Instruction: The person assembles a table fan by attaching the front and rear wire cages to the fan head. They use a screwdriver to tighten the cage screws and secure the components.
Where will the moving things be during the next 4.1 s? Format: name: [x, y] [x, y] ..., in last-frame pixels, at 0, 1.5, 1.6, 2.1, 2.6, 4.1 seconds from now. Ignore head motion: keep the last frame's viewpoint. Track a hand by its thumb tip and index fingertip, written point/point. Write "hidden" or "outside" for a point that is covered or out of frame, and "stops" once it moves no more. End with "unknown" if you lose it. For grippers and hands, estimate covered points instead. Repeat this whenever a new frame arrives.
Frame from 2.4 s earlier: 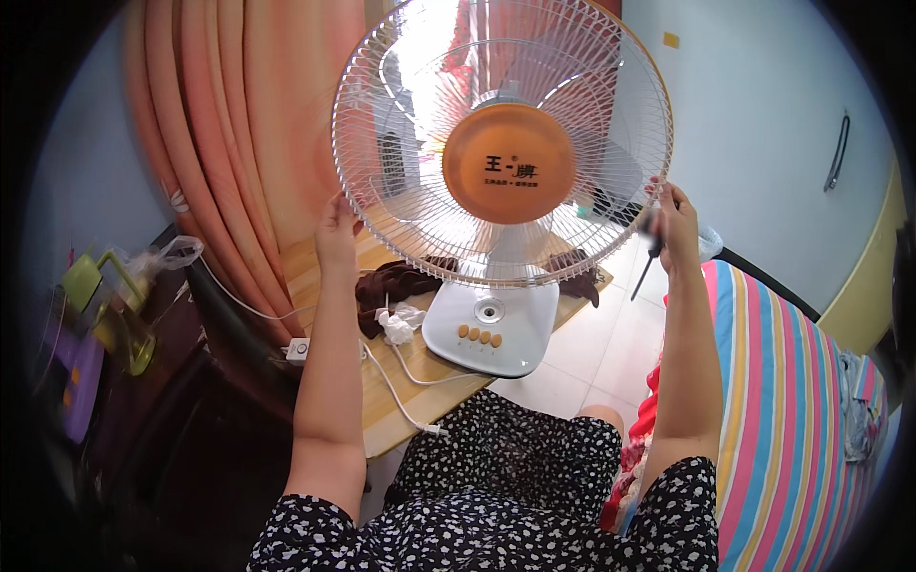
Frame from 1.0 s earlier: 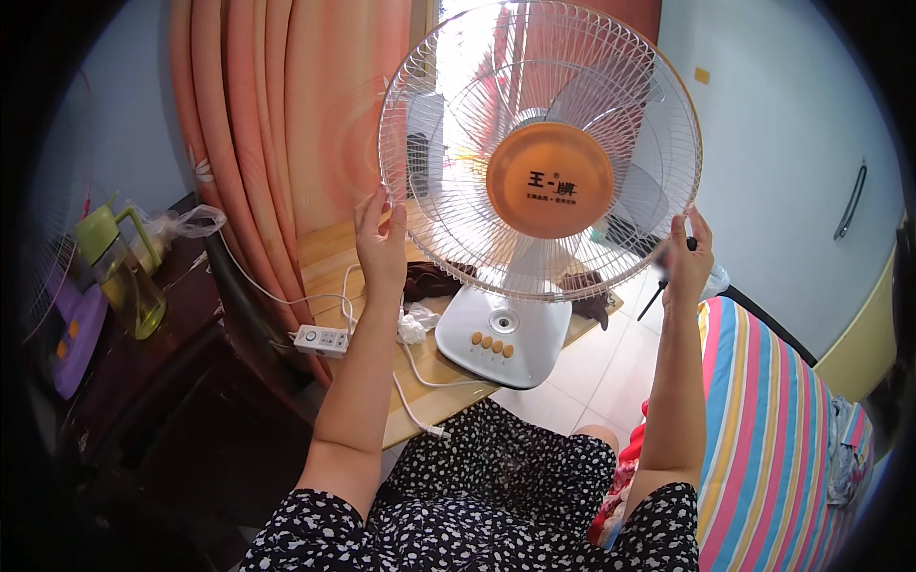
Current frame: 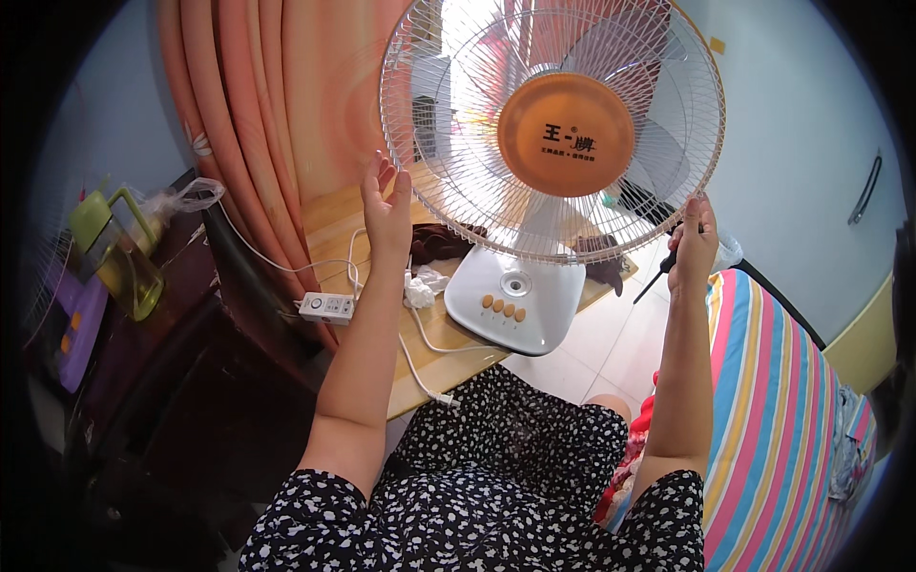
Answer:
black-handled screwdriver: [666, 267] [600, 314] [588, 312] [580, 311] [576, 306] [622, 275]
left hand: [405, 173]/[381, 154] [487, 260]/[482, 242] [497, 262]/[497, 244] [507, 261]/[507, 251] [508, 262]/[514, 246] [533, 265]/[537, 261]
right hand: [694, 196]/[698, 193] [615, 261]/[614, 248] [603, 261]/[599, 246] [594, 266]/[594, 256] [595, 267]/[593, 253] [651, 280]/[649, 273]

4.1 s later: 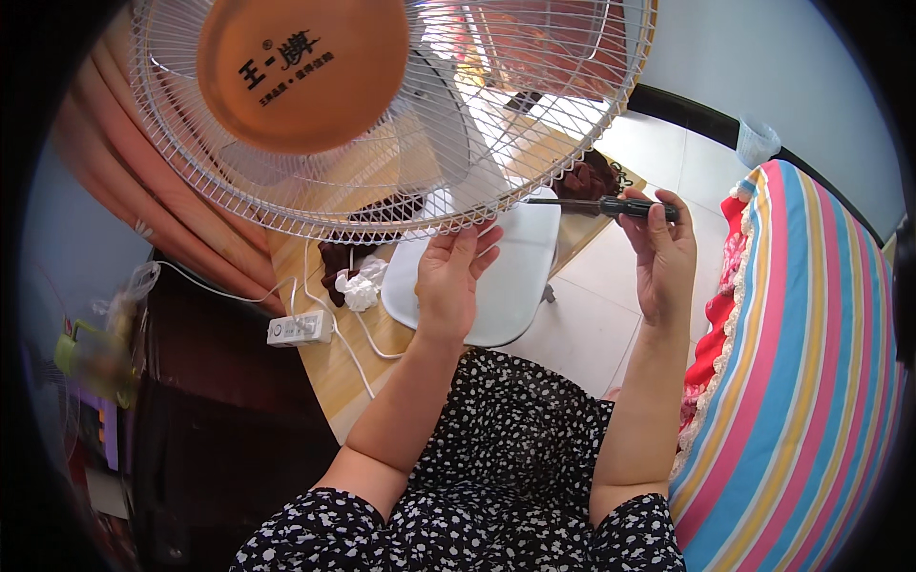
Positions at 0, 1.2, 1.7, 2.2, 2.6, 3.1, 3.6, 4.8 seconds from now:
black-handled screwdriver: [613, 206] [599, 184] [601, 174] [600, 174] [604, 179] [603, 184] [609, 182] [646, 177]
left hand: [466, 229]/[475, 219] [473, 229]/[482, 217] [478, 227]/[487, 215] [481, 228]/[488, 215] [484, 224]/[492, 213] [490, 227]/[498, 216] [492, 224]/[503, 215] [518, 223]/[534, 218]
right hand: [660, 204]/[656, 192] [647, 160]/[634, 144] [664, 153]/[655, 124] [659, 156]/[656, 128] [651, 162]/[656, 134] [667, 171]/[659, 139] [662, 172]/[660, 143] [681, 164]/[690, 142]

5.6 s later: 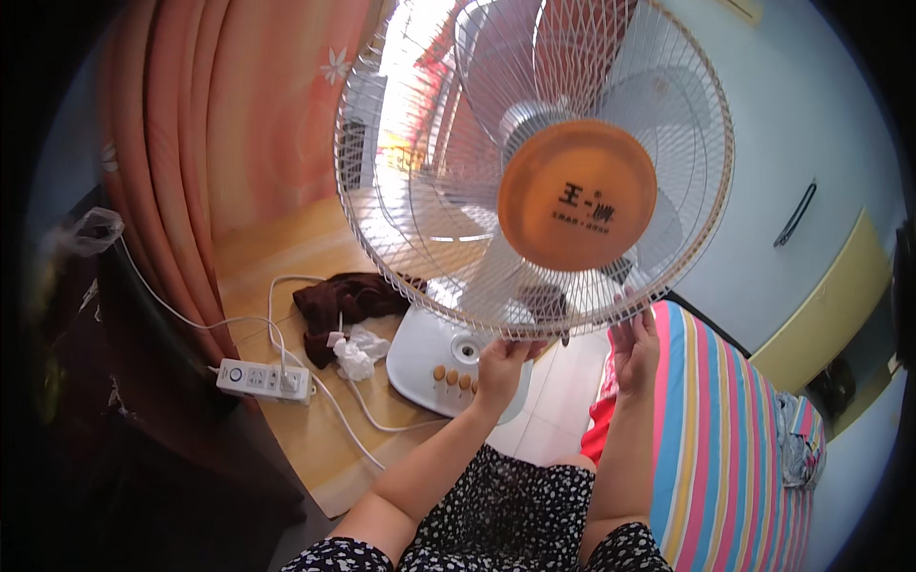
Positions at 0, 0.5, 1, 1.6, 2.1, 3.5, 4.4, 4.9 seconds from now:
right hand: [641, 314]/[639, 294] [650, 310]/[641, 290] [637, 309]/[633, 297] [624, 307]/[635, 292] [645, 311]/[648, 299] [638, 296]/[637, 284] [656, 309]/[642, 293] [646, 314]/[639, 298]

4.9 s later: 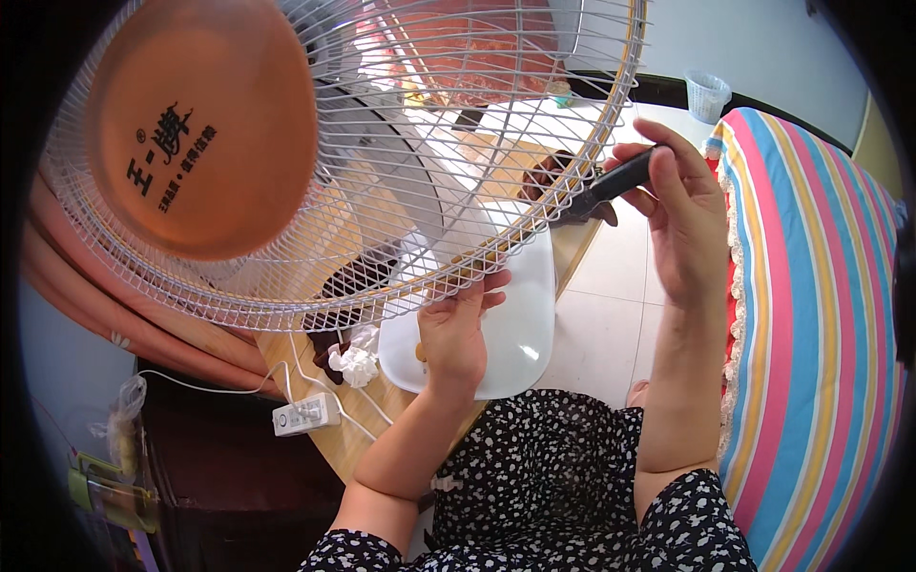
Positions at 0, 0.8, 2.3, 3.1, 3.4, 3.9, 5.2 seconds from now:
right hand: [657, 151]/[636, 125] [654, 148]/[641, 111] [642, 147]/[639, 115] [658, 169]/[630, 137] [653, 145]/[629, 118] [645, 149]/[633, 116] [669, 143]/[647, 100]

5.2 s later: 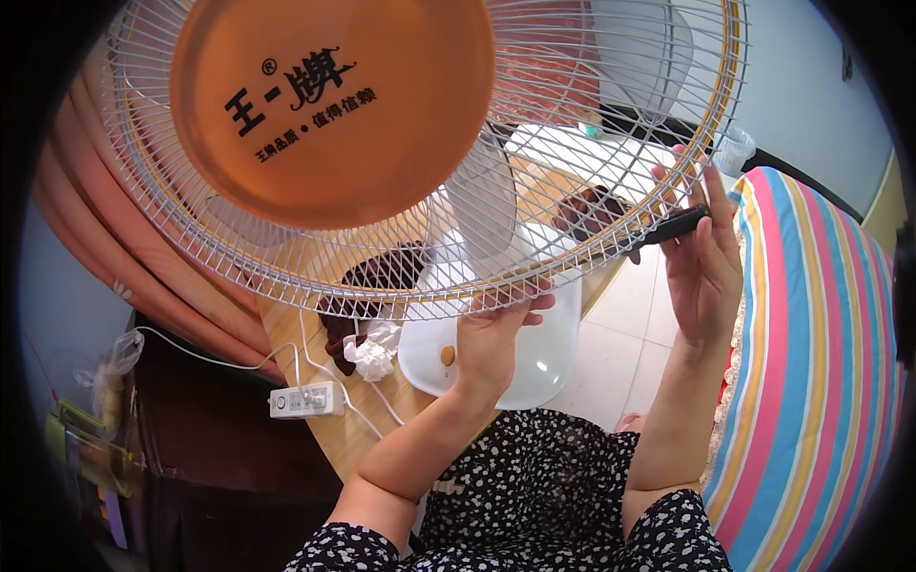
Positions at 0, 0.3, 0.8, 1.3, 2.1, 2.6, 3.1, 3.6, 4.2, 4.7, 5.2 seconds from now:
black-handled screwdriver: [644, 237] [644, 232] [647, 230] [641, 218] [644, 230] stops
right hand: [712, 204]/[698, 162] [697, 202]/[682, 178] [708, 208]/[689, 166] [705, 195]/[684, 161] [704, 206]/[687, 165] [686, 197]/[680, 183] [696, 204]/[683, 176] [715, 208]/[694, 166] [685, 200]/[675, 183] [709, 213]/[687, 176] [716, 208]/[690, 170]

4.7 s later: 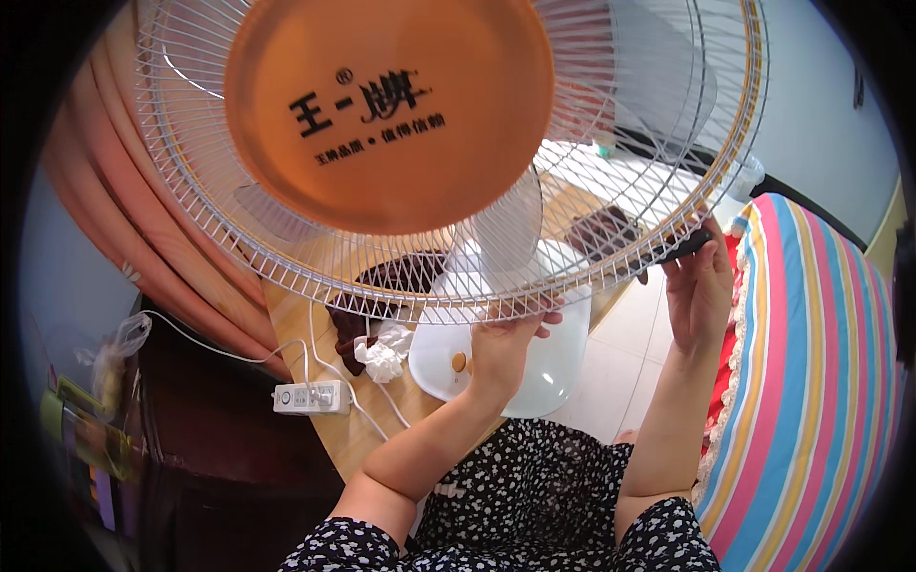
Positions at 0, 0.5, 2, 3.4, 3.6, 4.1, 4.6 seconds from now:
right hand: [714, 241]/[696, 205] [720, 237]/[698, 200] [702, 234]/[691, 211] [713, 238]/[692, 209] [698, 227]/[687, 211] [721, 249]/[699, 197] [706, 227]/[692, 207]

